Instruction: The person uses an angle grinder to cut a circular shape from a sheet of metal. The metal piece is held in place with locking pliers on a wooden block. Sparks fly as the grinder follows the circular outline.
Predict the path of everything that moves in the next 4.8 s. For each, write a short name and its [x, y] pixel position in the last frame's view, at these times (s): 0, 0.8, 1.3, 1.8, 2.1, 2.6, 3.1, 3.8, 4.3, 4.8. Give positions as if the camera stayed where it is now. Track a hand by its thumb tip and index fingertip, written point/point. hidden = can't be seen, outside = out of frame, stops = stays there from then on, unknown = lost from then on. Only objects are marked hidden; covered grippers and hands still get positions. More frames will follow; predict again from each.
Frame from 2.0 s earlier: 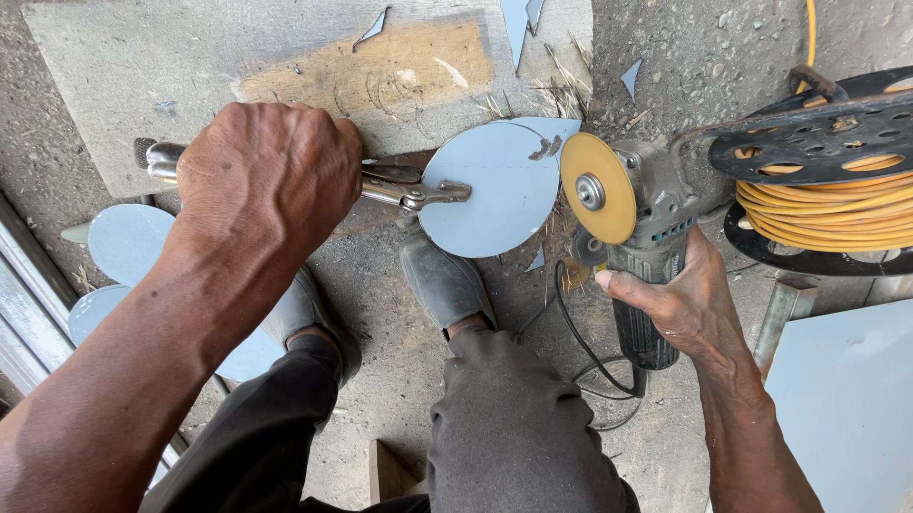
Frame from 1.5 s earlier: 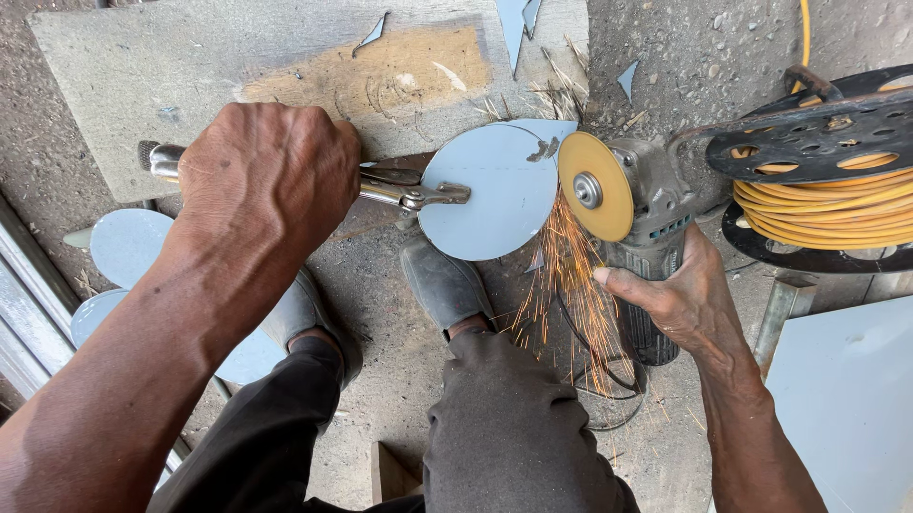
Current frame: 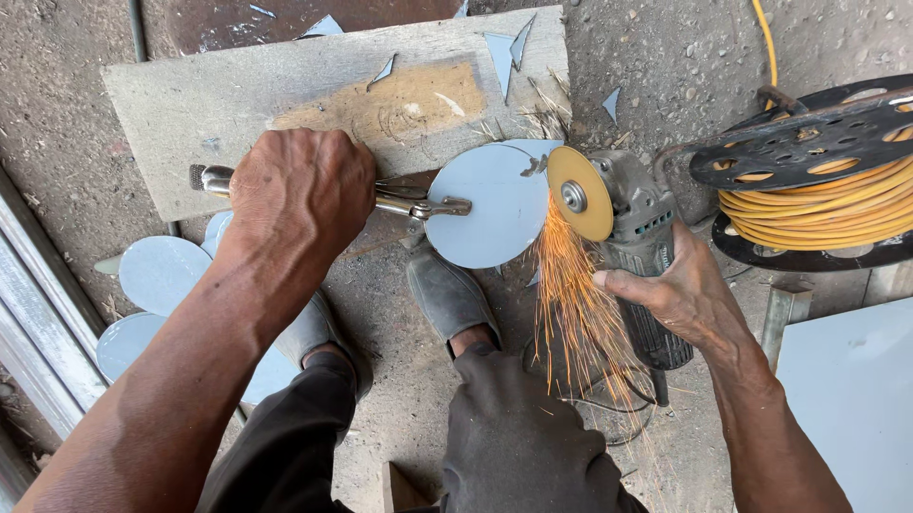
angle grinder with yellow disc: [635, 242] [645, 245] [655, 239] [650, 236] [650, 234] [648, 229] [643, 232] [655, 230] [654, 225] [653, 214]
right hand: [603, 282]/[620, 213] [613, 287]/[625, 232] [624, 280]/[642, 219] [618, 278]/[644, 215] [617, 272]/[634, 219] [618, 271]/[629, 216] [613, 275]/[634, 216] [624, 273]/[640, 194] [622, 265]/[638, 196] [622, 257]/[629, 183]

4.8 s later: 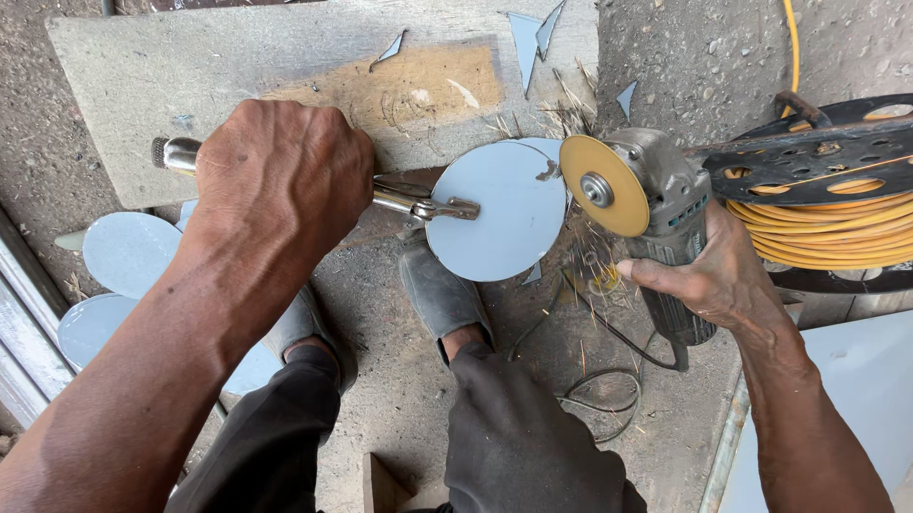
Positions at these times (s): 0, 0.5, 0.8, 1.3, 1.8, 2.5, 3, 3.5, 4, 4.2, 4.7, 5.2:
angle grinder with yellow disc: [665, 225] [667, 221] [668, 219] [672, 211] [674, 207] [671, 208] [686, 225] [675, 220] [670, 222] [670, 239] [690, 209] [691, 191]
steel locking pliers: [385, 195] [385, 196] [385, 193] [388, 195] [389, 196] [390, 195] [393, 194] [395, 193] [395, 195] [397, 196] [398, 197] [405, 195]
right hand: [628, 269]/[641, 189] [627, 265]/[641, 191] [629, 264]/[641, 189] [632, 257]/[644, 179] [631, 254]/[649, 179] [628, 257]/[650, 183] [644, 271]/[664, 188] [637, 270]/[660, 188] [632, 268]/[656, 199] [630, 284]/[658, 220] [654, 266]/[676, 187] [659, 253]/[686, 171]

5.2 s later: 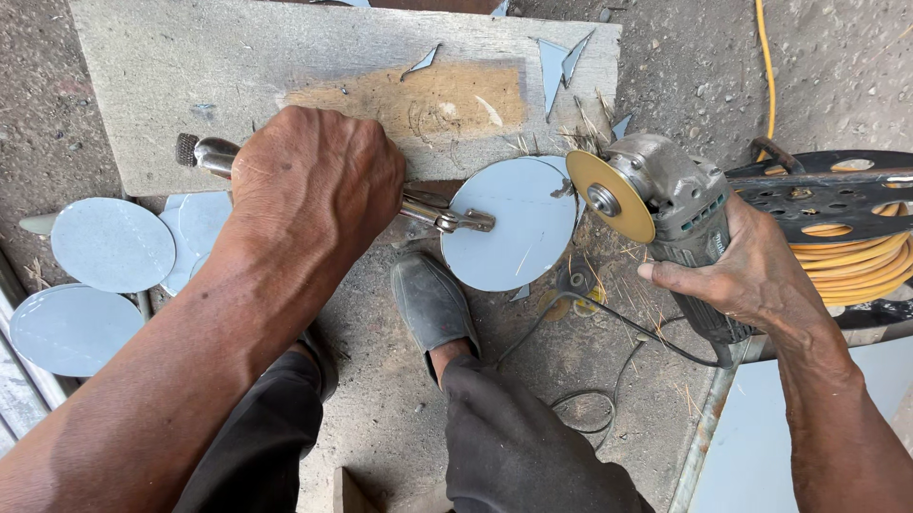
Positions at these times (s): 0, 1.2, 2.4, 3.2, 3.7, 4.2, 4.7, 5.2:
angle grinder with yellow disc: [682, 222] [675, 217] [687, 224] [685, 209] [686, 203] [691, 202] [700, 208] [698, 198]
left hand: [348, 178]/[330, 190] [336, 185]/[334, 184] [342, 182]/[327, 195] [349, 181]/[343, 186] [346, 182]/[351, 184] [330, 180]/[343, 184] [359, 176]/[341, 193] [349, 181]/[337, 191]
right hand: [650, 279]/[677, 203] [643, 273]/[657, 204] [658, 287]/[675, 203] [662, 269]/[670, 207] [655, 262]/[671, 197] [660, 268]/[682, 204] [670, 270]/[684, 193] [670, 261]/[682, 182]

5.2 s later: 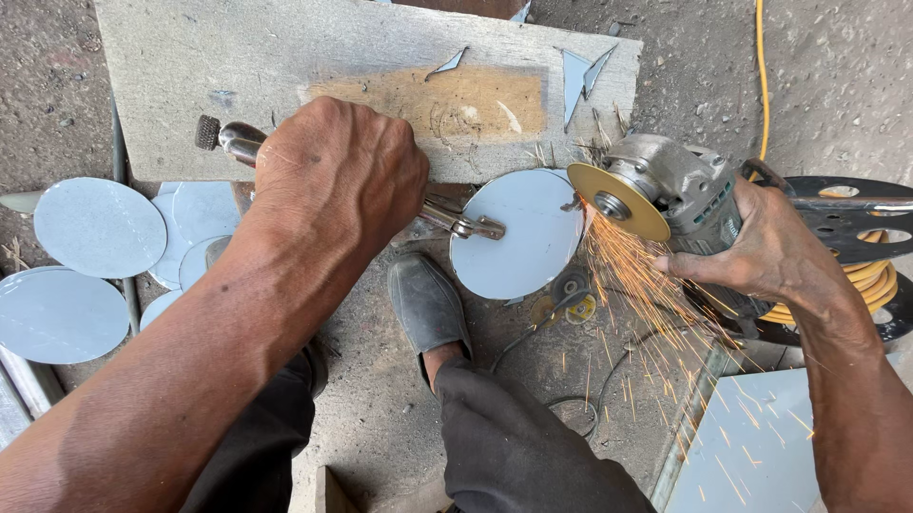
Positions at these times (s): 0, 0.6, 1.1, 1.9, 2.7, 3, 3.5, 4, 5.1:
angle grinder with yellow disc: [696, 214] [694, 208] [693, 203] [704, 215] [696, 203] [698, 207] [702, 202] [699, 206] [708, 238]
left hand: [357, 177]/[344, 186] [347, 184]/[345, 192] [371, 176]/[358, 187] [372, 171]/[352, 189] [378, 170]/[361, 186] [363, 177]/[356, 183] [392, 169]/[359, 186] [395, 174]/[367, 186] [373, 175]/[355, 183]
right hand: [666, 275]/[681, 198] [663, 269]/[686, 199] [664, 269]/[685, 207] [670, 276]/[690, 183] [669, 266]/[689, 192] [664, 275]/[701, 178] [674, 270]/[695, 198] [671, 269]/[694, 192] [672, 291]/[697, 219]

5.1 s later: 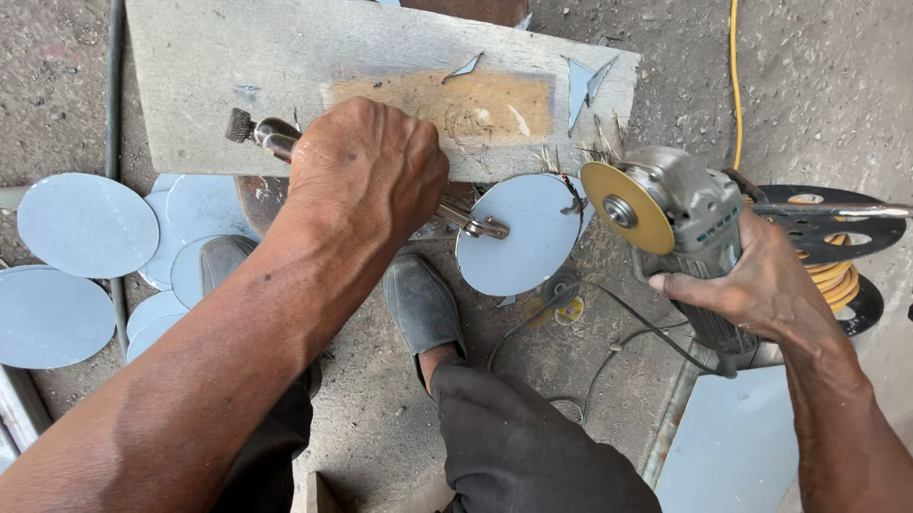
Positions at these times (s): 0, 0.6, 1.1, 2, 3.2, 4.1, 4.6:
angle grinder with yellow disc: [693, 239] [682, 241] [680, 227] [683, 258] [647, 290] [645, 287] [654, 297]
right hand: [661, 290]/[683, 222] [653, 292]/[677, 219] [649, 281]/[673, 210] [650, 305]/[669, 243] [606, 327]/[634, 272] [605, 330]/[632, 291] [617, 334]/[636, 286]

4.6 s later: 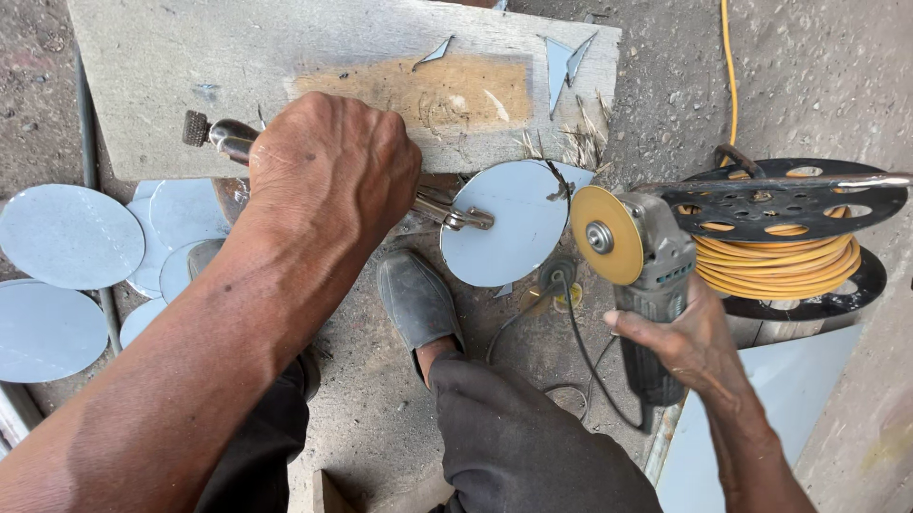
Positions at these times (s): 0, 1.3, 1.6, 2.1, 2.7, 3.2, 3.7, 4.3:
angle grinder with yellow disc: [651, 281] [676, 244] [682, 232] [681, 228] [680, 225] [672, 218] [669, 206] [669, 220]
left hand: [348, 178]/[339, 181] [372, 170]/[346, 185] [382, 168]/[355, 182] [378, 172]/[358, 180] [374, 171]/[354, 184] [383, 178]/[361, 185] [380, 176]/[360, 184] [359, 187]/[331, 187]
right hand: [613, 320]/[632, 271] [644, 291]/[662, 224] [657, 281]/[682, 210] [654, 276]/[676, 214] [655, 275]/[671, 209] [643, 270]/[666, 201] [641, 260]/[661, 205] [642, 270]/[663, 200]

